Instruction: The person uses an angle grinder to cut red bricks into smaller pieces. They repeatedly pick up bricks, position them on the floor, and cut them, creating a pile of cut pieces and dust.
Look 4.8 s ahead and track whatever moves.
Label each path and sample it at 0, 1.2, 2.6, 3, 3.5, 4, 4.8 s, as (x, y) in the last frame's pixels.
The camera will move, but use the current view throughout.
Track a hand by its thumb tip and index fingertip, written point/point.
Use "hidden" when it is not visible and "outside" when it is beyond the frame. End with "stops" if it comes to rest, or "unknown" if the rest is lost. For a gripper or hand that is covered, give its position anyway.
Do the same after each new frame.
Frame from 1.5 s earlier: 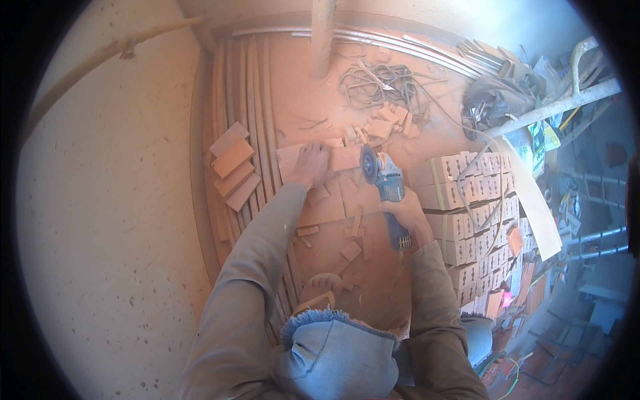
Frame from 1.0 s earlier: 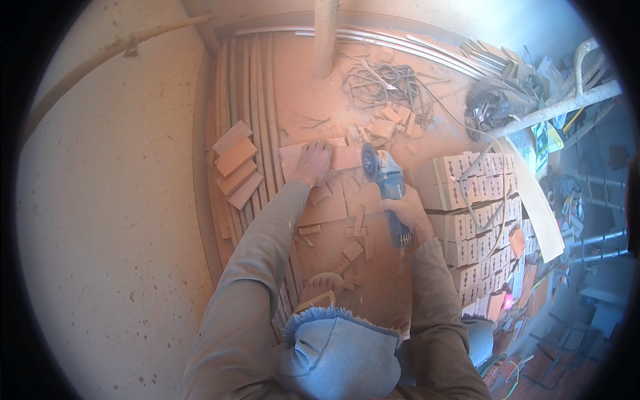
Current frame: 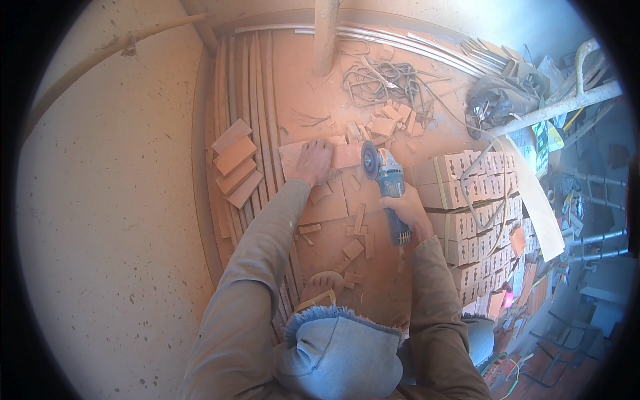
blue angle grinder: (390, 185) (391, 188) (388, 178) (387, 173) (384, 165) (386, 171) (386, 177)
right hand: (383, 200)/(387, 192) (384, 205)/(389, 194) (381, 194)/(384, 185) (380, 188)/(383, 179) (379, 179)/(381, 171) (380, 186)/(383, 177) (380, 192)/(382, 185)

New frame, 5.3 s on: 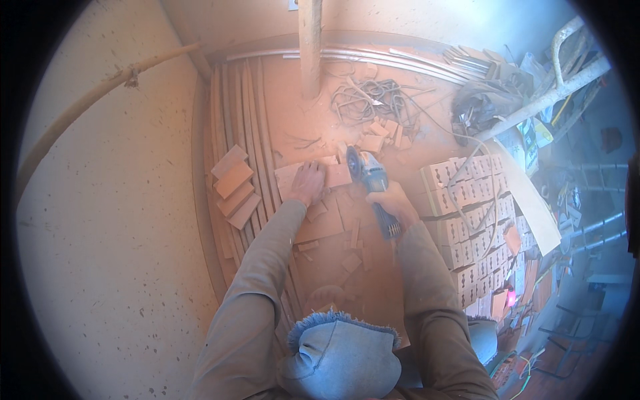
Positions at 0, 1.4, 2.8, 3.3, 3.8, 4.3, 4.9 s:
blue angle grinder: (375, 183) (377, 200) (370, 215) (368, 218) (366, 221) (392, 221) (388, 219)
short red brick tile: (331, 176) (329, 176) hidden hidden hidden hidden (307, 185)
short orange brick tile: (513, 238) (513, 238) (513, 238) (503, 231) (468, 91) (294, 169) hidden
left hand: (326, 190)/(319, 172) (321, 186)/(318, 172) (501, 214)/(524, 197) (495, 231)/(508, 220) (463, 100)/(464, 79) (286, 152)/(285, 155) (292, 189)/(278, 181)
right hand: (370, 197)/(373, 192) (375, 218)/(378, 210) (367, 220)/(371, 214) (373, 226)/(374, 218) (362, 225)/(365, 220) (383, 231)/(384, 227) (379, 231)/(382, 224)

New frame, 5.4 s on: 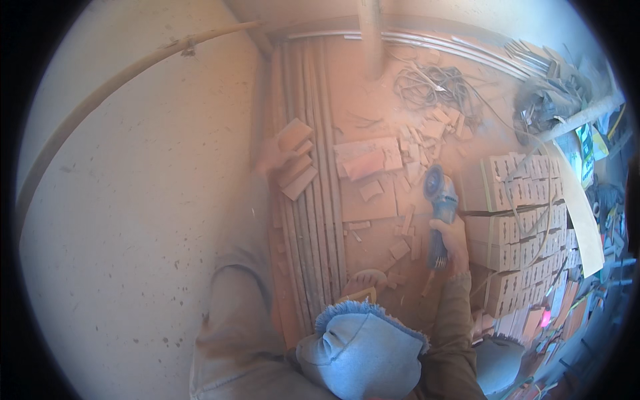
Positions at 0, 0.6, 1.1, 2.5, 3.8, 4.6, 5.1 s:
blue angle grinder: (443, 208) (441, 211) (438, 211) (437, 213) (443, 179) (536, 180) (539, 183)
short orange brick tile: hidden (364, 162) (364, 164) (329, 144) (341, 167) hidden hidden
left hand: (297, 153)/(287, 137) (355, 180)/(344, 156) (349, 184)/(341, 155) (316, 163)/(300, 143) (435, 251)/(437, 240) (510, 197)/(505, 194) (507, 201)/(500, 191)
right hand: (433, 222)/(437, 214) (432, 222)/(436, 215) (429, 223)/(431, 216) (429, 224)/(431, 216) (440, 191)/(457, 180) (531, 191)/(521, 186) (525, 197)/(527, 197)

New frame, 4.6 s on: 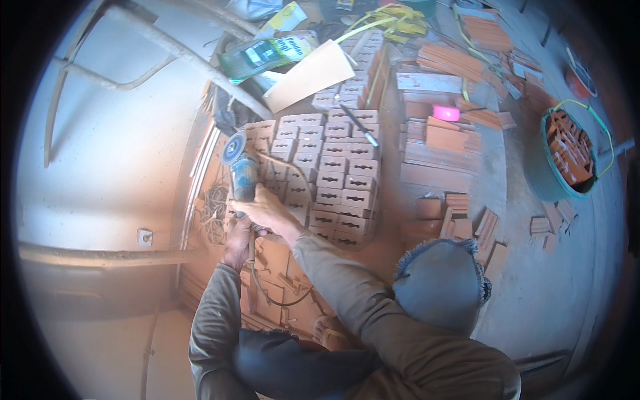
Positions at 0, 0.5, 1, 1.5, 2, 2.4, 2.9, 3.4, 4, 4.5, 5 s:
blue angle grinder: (244, 179) (250, 171) (252, 171) (256, 171) (253, 169) (256, 176) stops
long pale red brick tile: hidden hidden hidden hidden (432, 247) (432, 247) (432, 247) (429, 273) (488, 231) (447, 176) (287, 257)
left hand: (254, 212)/(258, 211) (259, 213)/(259, 212) (266, 208)/(261, 215) (274, 203)/(270, 212) (271, 202)/(265, 219) (243, 210)/(223, 206) (252, 218)/(239, 209) (255, 224)/(246, 213) (274, 225)/(266, 212) (259, 232)/(246, 220) (261, 272)/(268, 262)
right hand: (234, 205)/(250, 196) (242, 209)/(257, 191) (258, 204)/(266, 175) (296, 158)/(310, 123) (384, 114)/(376, 79) (449, 238)/(458, 220) (473, 238)/(480, 212) (448, 278)/(448, 269) (502, 239)/(493, 241) (456, 173)/(449, 186) (294, 246)/(291, 216)

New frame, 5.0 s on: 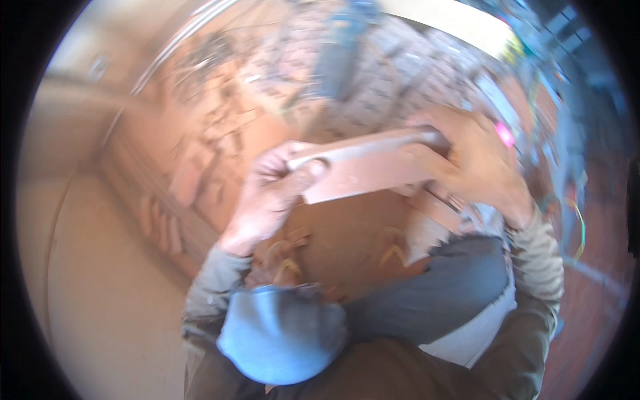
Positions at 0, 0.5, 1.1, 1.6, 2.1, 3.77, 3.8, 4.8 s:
short red brick tile: (187, 183) (187, 183) (207, 146) (149, 214) hidden hidden hidden hidden
short orange brick tile: hidden (149, 217) (149, 217) (153, 213) (157, 209) (185, 195) (185, 192) (193, 179)
long pale red brick tile: (365, 165) (225, 199) (255, 192) (233, 177) (203, 175) (202, 170) (201, 168) (200, 159)
left hand: (318, 168)/(324, 157) (196, 213)/(201, 209) (218, 158)/(200, 147) (166, 204)/(156, 201) (172, 216)/(159, 211) (194, 210)/(179, 204) (194, 208)/(178, 202) (198, 199)/(181, 187)
right hand: (404, 162)/(410, 123) (253, 194)/(233, 171) (274, 178)/(262, 164) (255, 164)/(238, 149) (219, 169)/(204, 152) (218, 163)/(201, 150) (217, 161)/(200, 148) (211, 175)/(211, 159)

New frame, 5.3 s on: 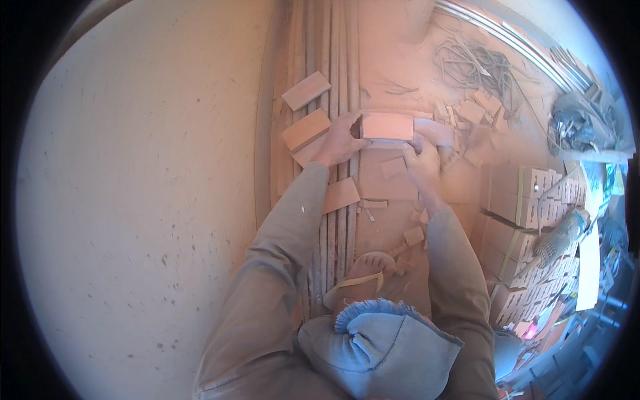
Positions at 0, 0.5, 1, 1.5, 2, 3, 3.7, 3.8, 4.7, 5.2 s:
short orange brick tile: (388, 126) (390, 127) (392, 126) (388, 124) (405, 119) (415, 126) (411, 130) (414, 129) (408, 128) (425, 132)
long pale red brick tile: (418, 131) (420, 130) (445, 134) stops
left hand: (370, 142)/(367, 115) (372, 143)/(365, 115) (379, 147)/(376, 106) (382, 139)/(382, 111) (405, 135)/(400, 111) (410, 140)/(407, 113) (389, 147)/(386, 116) (392, 147)/(388, 116) (390, 147)/(384, 111) (409, 182)/(407, 148)
right hand: (407, 145)/(410, 132) (407, 146)/(410, 134) (407, 171)/(419, 162) (405, 204)/(410, 195) (412, 206)/(415, 196) (409, 211)/(412, 203) (406, 211)/(411, 203) (408, 211)/(412, 203) (500, 217)/(515, 206) (559, 223)/(558, 224)

